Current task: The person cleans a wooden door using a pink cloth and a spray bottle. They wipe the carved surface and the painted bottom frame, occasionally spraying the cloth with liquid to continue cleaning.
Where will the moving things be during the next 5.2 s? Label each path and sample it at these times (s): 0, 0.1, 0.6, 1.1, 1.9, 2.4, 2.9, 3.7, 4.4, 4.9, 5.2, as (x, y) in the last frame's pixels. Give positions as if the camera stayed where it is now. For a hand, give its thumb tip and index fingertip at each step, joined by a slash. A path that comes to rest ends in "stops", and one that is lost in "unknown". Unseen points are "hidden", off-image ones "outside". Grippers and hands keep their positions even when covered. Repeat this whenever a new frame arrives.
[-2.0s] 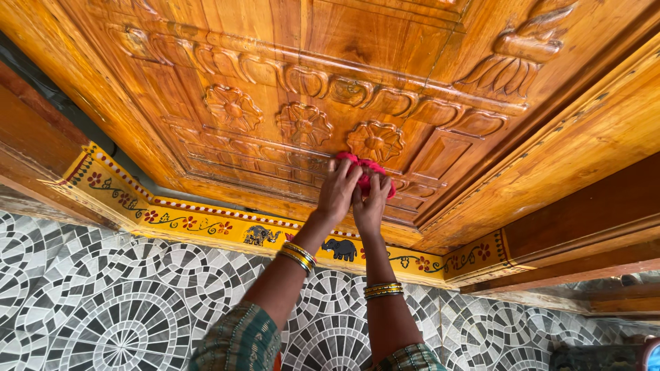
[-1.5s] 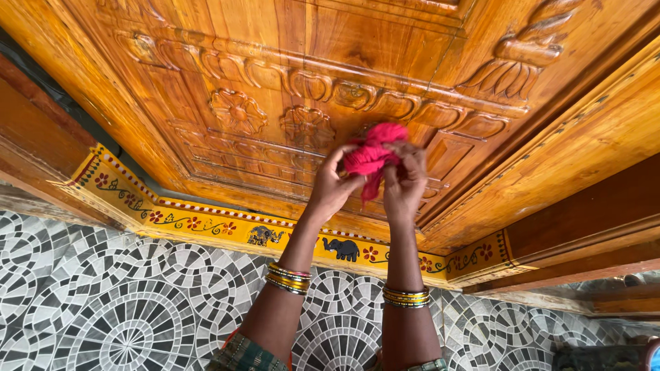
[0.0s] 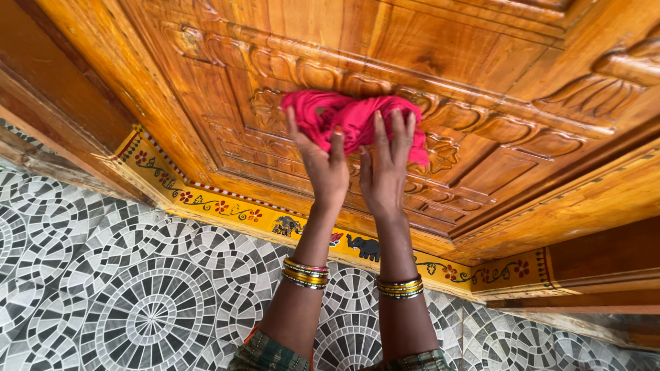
pink cloth: (355, 122) (361, 130) (347, 163) (357, 171) (393, 165) (391, 161) (415, 184) (463, 166) (468, 176) (491, 168) (469, 175)
left hand: (341, 133)/(310, 115) (347, 140)/(319, 113) (340, 173)/(327, 152) (352, 179)/(345, 172) (390, 173)/(383, 157) (377, 163)/(376, 162) (408, 192)/(403, 177) (404, 148)/(439, 159) (418, 167)/(446, 150) (444, 178)/(480, 152) (454, 191)/(482, 170)
right hand: (367, 150)/(375, 122) (358, 154)/(365, 122) (341, 184)/(345, 164) (356, 185)/(353, 166) (402, 179)/(402, 164) (387, 187)/(392, 168) (416, 199)/(420, 187) (467, 176)/(465, 173) (475, 187)/(480, 174) (484, 187)/(510, 158) (453, 188)/(486, 169)

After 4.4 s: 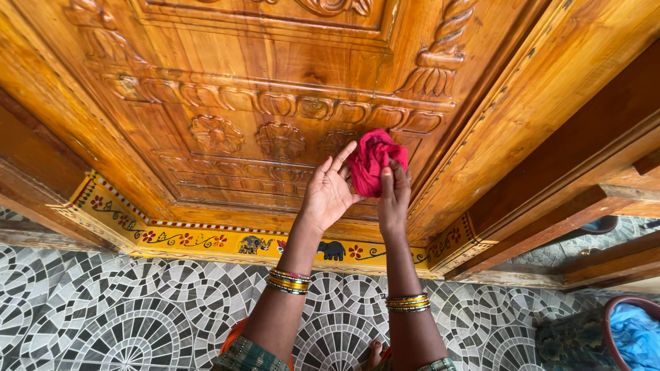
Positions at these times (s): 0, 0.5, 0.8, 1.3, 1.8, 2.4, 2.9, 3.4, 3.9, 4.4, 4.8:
pink cloth: (376, 161) (397, 152) (386, 161) (380, 182) (416, 150) (388, 187) (377, 203) (317, 208) (285, 135) (278, 163) (263, 162)
left hand: (325, 159)/(352, 143) (365, 168)/(382, 140) (378, 177)/(392, 155) (379, 201)/(389, 179) (398, 170)/(420, 145) (380, 203)/(394, 187) (362, 227)/(380, 203) (299, 231)/(312, 204) (270, 160)/(276, 138) (265, 179)/(267, 158) (254, 170)/(253, 151)
right hand: (383, 169)/(386, 158) (397, 169)/(407, 141) (378, 175)/(399, 154) (386, 191)/(394, 178) (408, 168)/(431, 144) (380, 202)/(400, 186) (386, 218)/(387, 205) (322, 210)/(322, 200) (299, 158)/(290, 143) (283, 187)/(272, 167) (273, 182)/(263, 168)

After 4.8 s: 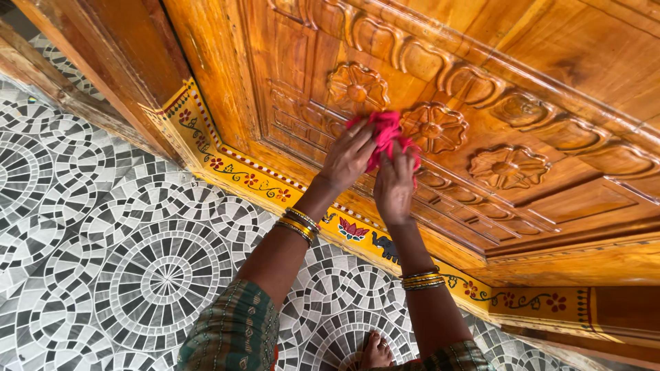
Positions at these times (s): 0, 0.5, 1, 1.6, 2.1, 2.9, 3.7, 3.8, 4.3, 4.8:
pink cloth: (387, 139) (371, 92) (345, 116) (351, 126) (289, 31) (287, 121) (362, 179) (368, 185) (369, 142) (378, 187)
left hand: (371, 145)/(386, 124) (342, 112)/(359, 76) (333, 136)/(330, 113) (331, 140)/(335, 119) (264, 63)/(241, 17) (279, 132)/(272, 122) (352, 184)/(359, 170) (361, 189)/(367, 172) (352, 140)/(348, 120) (360, 187)/(360, 177)
right hand: (385, 166)/(382, 146) (355, 139)/(371, 98) (343, 153)/(335, 124) (352, 149)/(344, 136) (309, 43)/(296, 10) (282, 144)/(270, 122) (350, 190)/(345, 177) (356, 188)/(352, 176) (368, 163)/(357, 144) (368, 196)/(360, 185)

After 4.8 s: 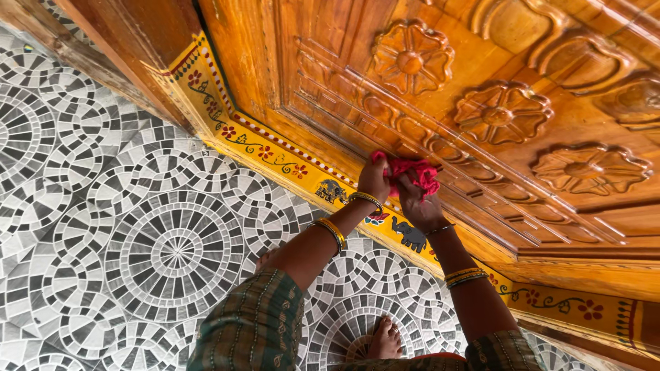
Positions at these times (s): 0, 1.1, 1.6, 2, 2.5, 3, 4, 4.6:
pink cloth: (409, 175) (429, 187) (421, 196) (516, 206) (474, 209) (496, 218) (528, 239) (541, 224)
left hand: (387, 171)/(389, 161) (417, 193)/(425, 182) (410, 206)/(425, 196) (472, 214)/(501, 203) (450, 217)/(469, 215) (484, 231)/(510, 219) (530, 238)/(543, 232) (534, 199)/(537, 185)
right hand: (399, 186)/(391, 173) (430, 208)/(422, 189) (431, 221)/(423, 205) (511, 229)/(502, 214) (470, 232)/(469, 218) (490, 235)/(489, 226) (514, 243)/(529, 235) (567, 225)/(570, 210)

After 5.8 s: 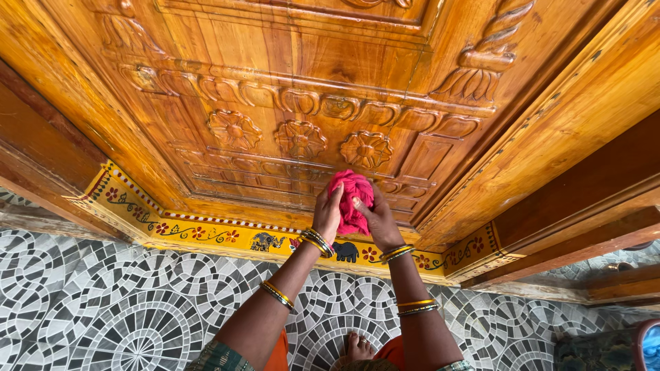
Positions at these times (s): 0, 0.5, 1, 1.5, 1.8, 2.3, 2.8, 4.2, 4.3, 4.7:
pink cloth: (351, 200) (362, 200) (359, 198) (358, 203) (354, 194) (391, 169) (470, 71) (445, 149) (447, 147) (440, 144)
left hand: (338, 184)/(345, 177) (349, 199)/(347, 186) (354, 204)/(346, 175) (347, 200)/(351, 189) (347, 194)/(342, 183) (376, 188)/(373, 147) (424, 115)/(477, 101) (424, 175)/(452, 156) (427, 172)/(455, 153) (414, 167)/(435, 150)
right hand: (357, 197)/(363, 181) (373, 187)/(380, 181) (356, 200)/(360, 185) (364, 194)/(365, 182) (361, 197)/(378, 169) (383, 179)/(397, 160) (420, 94)/(449, 60) (427, 169)/(450, 151) (428, 164)/(459, 149) (425, 167)/(446, 143)

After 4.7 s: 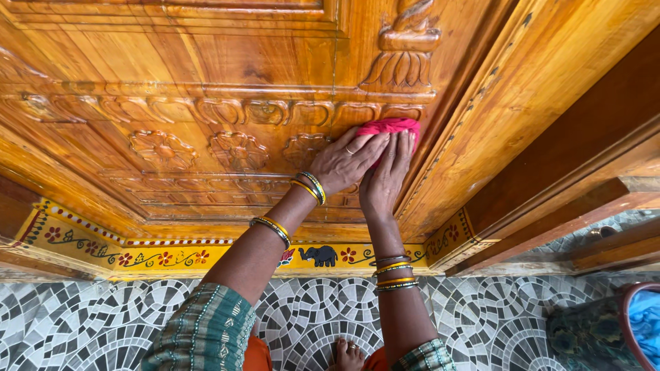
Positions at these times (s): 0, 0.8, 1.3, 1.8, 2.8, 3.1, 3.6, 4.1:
pink cloth: (390, 134) (379, 167) (392, 146) (390, 167) (369, 120) (353, 145) (360, 172) (363, 169)
left hand: (368, 162)/(387, 141) (359, 183)/(382, 162) (369, 172)/(390, 147) (369, 190)/(390, 171) (345, 158)/(356, 133) (338, 179)/(349, 160) (338, 183)/(349, 161) (346, 184)/(359, 163)
right hand: (378, 161)/(394, 133) (363, 189)/(385, 166) (370, 167)/(398, 150) (368, 186)/(395, 167) (354, 147)/(362, 117) (346, 172)/(357, 148) (348, 191)/(352, 168) (347, 183)/(352, 163)

